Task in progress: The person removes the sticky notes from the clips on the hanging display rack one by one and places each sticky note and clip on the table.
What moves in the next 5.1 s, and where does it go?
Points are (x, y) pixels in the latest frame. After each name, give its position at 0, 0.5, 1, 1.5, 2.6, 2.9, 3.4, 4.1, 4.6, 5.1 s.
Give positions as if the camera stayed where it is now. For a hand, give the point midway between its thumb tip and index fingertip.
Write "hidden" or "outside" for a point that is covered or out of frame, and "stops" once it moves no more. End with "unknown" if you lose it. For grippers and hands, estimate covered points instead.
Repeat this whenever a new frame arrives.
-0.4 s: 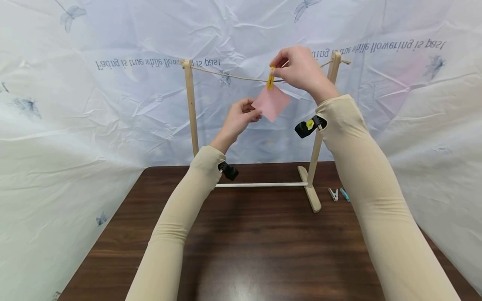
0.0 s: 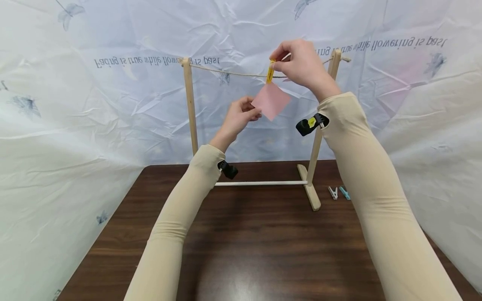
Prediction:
pink sticky note: (271, 101) (270, 102) (249, 108) (200, 101) (149, 134) (151, 148) (154, 160) (159, 172) (162, 179) (165, 181)
yellow clothespin: (270, 72) (270, 63) (281, 66) (317, 74) (365, 126) (365, 144) (363, 170) (359, 199) (357, 203) (355, 207)
left hand: (263, 105) (261, 107) (239, 107) (192, 100) (135, 139) (137, 154) (141, 168) (146, 180) (148, 186) (152, 187)
right hand: (274, 59) (276, 52) (285, 58) (321, 64) (368, 118) (369, 137) (365, 162) (363, 194) unknown

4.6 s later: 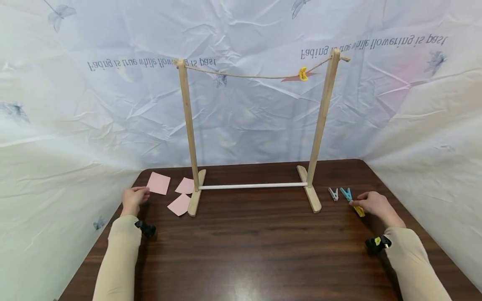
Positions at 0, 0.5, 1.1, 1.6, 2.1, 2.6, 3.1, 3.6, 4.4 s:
left hand: (145, 189) (149, 191) (149, 193) (149, 190) (150, 181) (151, 158) (152, 132) (184, 126) (245, 101)

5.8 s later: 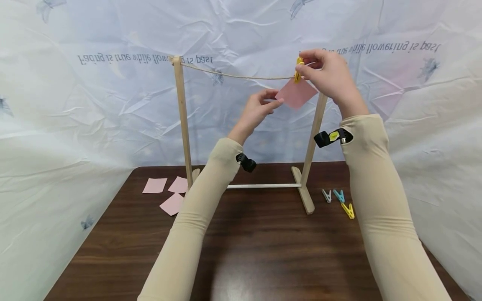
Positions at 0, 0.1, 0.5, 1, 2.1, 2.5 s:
pink sticky note: (297, 93) (296, 94) (294, 98) (292, 99) (291, 104) (282, 102)
yellow clothespin: (299, 70) (298, 70) (297, 73) (295, 75) (302, 65) (311, 69)
left hand: (285, 95) (286, 97) (286, 102) (284, 102) (282, 109) (273, 106)
right hand: (300, 57) (300, 58) (299, 61) (298, 62) (309, 54) (315, 58)

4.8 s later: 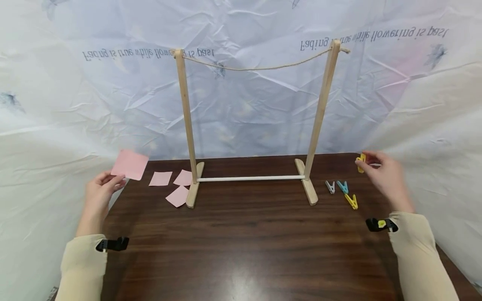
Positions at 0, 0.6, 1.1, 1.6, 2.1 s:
pink sticky note: hidden (126, 184) (137, 193) (145, 195) (145, 198)
yellow clothespin: hidden (355, 186) (342, 199) (339, 205) (341, 207)

